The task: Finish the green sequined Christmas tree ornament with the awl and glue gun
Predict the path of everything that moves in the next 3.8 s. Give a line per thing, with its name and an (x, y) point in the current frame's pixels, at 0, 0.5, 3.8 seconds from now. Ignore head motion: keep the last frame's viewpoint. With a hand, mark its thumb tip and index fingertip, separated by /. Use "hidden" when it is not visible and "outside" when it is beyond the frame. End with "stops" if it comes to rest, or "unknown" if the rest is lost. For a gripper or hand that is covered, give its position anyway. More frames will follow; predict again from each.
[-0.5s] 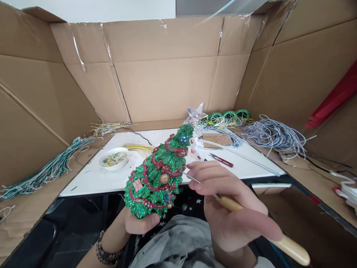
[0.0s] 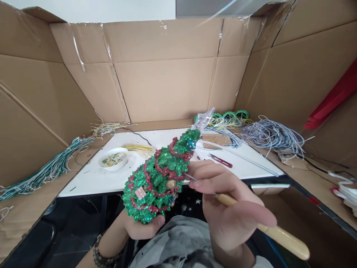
green sequined Christmas tree ornament: (159, 177) (161, 186) hidden
wooden-handled awl: (248, 214) (248, 197) (190, 201)
left hand: (161, 220)/(177, 205) (159, 214)/(176, 219) unknown
right hand: (271, 221)/(195, 192) (250, 180)/(199, 191) (170, 198)/(168, 159)

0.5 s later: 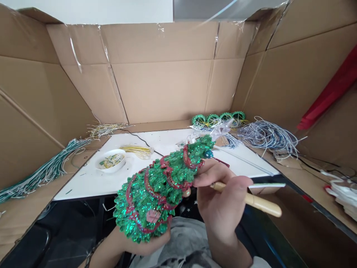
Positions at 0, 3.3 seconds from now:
wooden-handled awl: (243, 196) (187, 202)
right hand: (246, 180)/(196, 191) (168, 199)/(166, 160)

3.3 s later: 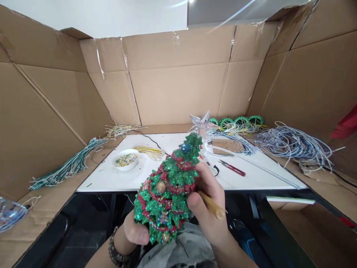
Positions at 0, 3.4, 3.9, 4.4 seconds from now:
green sequined Christmas tree ornament: hidden hidden (149, 165) (141, 160)
wooden-handled awl: (209, 203) (223, 164) stops
white glue gun with orange trigger: (206, 151) (205, 151) (210, 160) (220, 178)
right hand: (185, 199)/(182, 161) (200, 158)/(204, 160) unknown

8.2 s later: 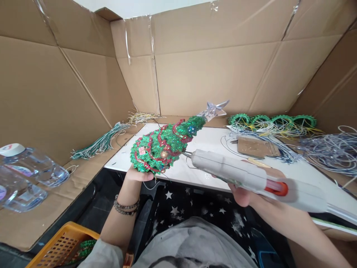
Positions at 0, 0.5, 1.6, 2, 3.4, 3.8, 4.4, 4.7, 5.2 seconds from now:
green sequined Christmas tree ornament: (163, 145) (164, 142) (166, 143) (181, 151) (189, 155) (188, 156) (160, 150) (163, 150) (163, 150)
white glue gun with orange trigger: (248, 176) hidden (222, 151) stops

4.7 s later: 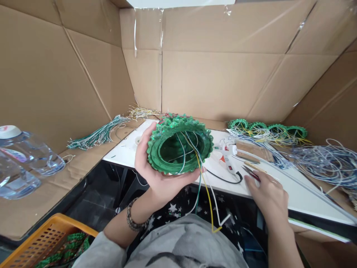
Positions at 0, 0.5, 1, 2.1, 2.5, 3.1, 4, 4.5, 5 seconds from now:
green sequined Christmas tree ornament: (180, 144) (181, 143) (178, 139) (183, 130) (191, 130) (225, 107) (200, 126) (202, 126) (207, 128)
left hand: (207, 167)/(149, 135) (205, 169)/(151, 134) (205, 167)/(154, 123) (145, 137)/(170, 122) (153, 142)/(181, 130) (165, 132)/(171, 135) (175, 137)/(178, 139) (178, 140)/(182, 142) (180, 146)/(181, 144)
right hand: (248, 174)/(249, 173) (248, 174)/(248, 175) (266, 177)/(264, 177) (247, 118)/(218, 112) (289, 93)/(245, 92) (352, 16)/(256, 61) (216, 54)/(196, 74) (225, 67)/(201, 80) (246, 72)/(227, 84)

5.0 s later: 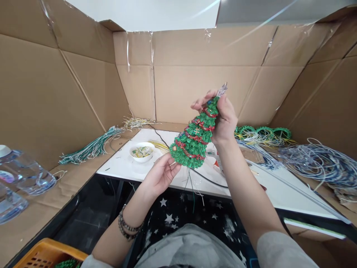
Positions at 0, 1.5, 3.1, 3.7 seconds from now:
green sequined Christmas tree ornament: (196, 136) (184, 152) (179, 147) (177, 147)
left hand: (174, 154)/(174, 153) (158, 155)/(157, 151) (154, 149)/(156, 150) (149, 150)/(152, 145)
right hand: (222, 88)/(208, 98) (205, 115)/(199, 126) (215, 112)/(205, 126) (227, 117)/(217, 124)

